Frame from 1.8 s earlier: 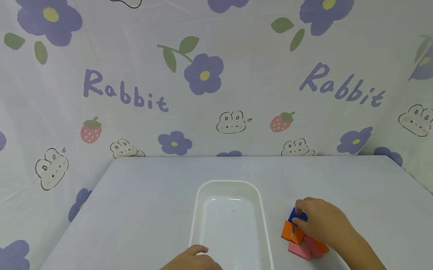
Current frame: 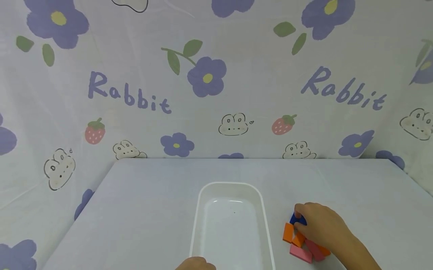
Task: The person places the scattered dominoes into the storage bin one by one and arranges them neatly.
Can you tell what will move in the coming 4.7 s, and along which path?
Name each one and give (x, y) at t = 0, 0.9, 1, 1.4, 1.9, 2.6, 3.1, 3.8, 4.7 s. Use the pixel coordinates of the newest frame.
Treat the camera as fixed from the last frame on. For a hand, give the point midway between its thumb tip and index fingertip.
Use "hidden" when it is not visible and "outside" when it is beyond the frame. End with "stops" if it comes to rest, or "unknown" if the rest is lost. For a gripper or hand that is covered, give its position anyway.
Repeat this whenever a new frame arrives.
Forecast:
blue domino: (294, 218) (293, 214) (293, 213) (290, 211) (286, 206) (275, 200) (260, 197) (245, 200) (229, 208)
right hand: (293, 217) (291, 210) (291, 210) (287, 209) (284, 207) (274, 200) (261, 197) (247, 199) (232, 204)

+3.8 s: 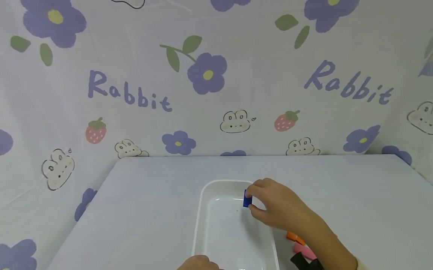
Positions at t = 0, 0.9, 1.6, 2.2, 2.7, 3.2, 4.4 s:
blue domino: (248, 199) (231, 207) (226, 212) (220, 211) (218, 210) stops
right hand: (250, 198) (234, 203) (230, 206) (226, 208) (225, 209) (225, 209) (300, 208)

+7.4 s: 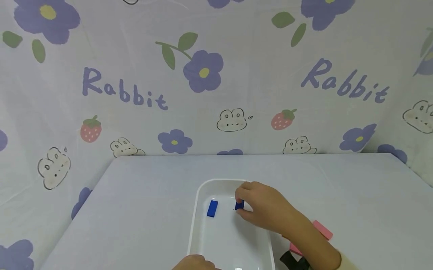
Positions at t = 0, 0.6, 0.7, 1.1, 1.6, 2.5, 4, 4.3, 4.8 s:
blue domino: (239, 204) (230, 215) (229, 216) (229, 218) (230, 216) (221, 209) (217, 208) stops
right hand: (240, 202) (234, 211) (234, 212) (234, 213) (237, 215) (235, 224) (245, 200) (267, 203) (290, 222)

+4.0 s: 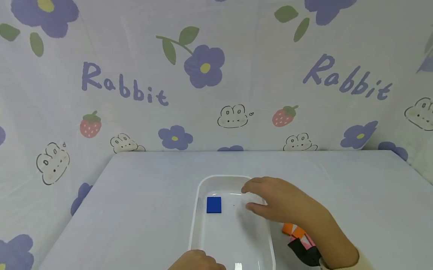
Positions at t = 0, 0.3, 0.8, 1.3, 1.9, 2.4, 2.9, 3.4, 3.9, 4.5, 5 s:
orange domino: (288, 228) (288, 228) (288, 228) (284, 225) (283, 208) (279, 189) (266, 186) (249, 200) (241, 207) (236, 216) (235, 216)
right hand: (246, 197) (267, 199) (290, 218) (286, 219) (281, 205) (275, 190) (263, 186) (250, 199) (244, 205) (239, 211) (242, 217)

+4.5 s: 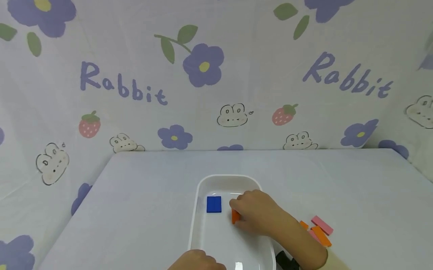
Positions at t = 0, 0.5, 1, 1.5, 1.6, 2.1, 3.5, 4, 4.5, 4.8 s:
orange domino: (235, 216) (235, 215) (235, 210) (232, 206) (231, 206) (227, 204) stops
right hand: (239, 210) (242, 217) (241, 225) (238, 222) (238, 222) (235, 222) (232, 223) (237, 218) (247, 209) (259, 203)

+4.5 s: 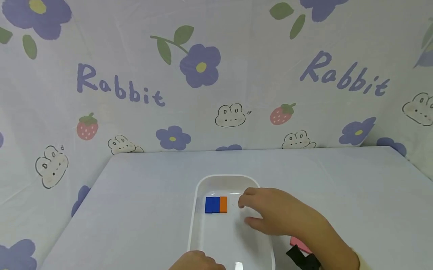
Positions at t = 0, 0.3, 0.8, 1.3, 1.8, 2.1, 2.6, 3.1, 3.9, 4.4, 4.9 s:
orange domino: (300, 228) (300, 228) (300, 228) (299, 233) (284, 223) (276, 217) (271, 212) (274, 199) (265, 193) (246, 206) (241, 217)
right hand: (246, 209) (258, 203) (285, 213) (290, 215) (280, 207) (274, 207) (266, 206) (269, 197) (262, 190) (247, 200) (241, 210)

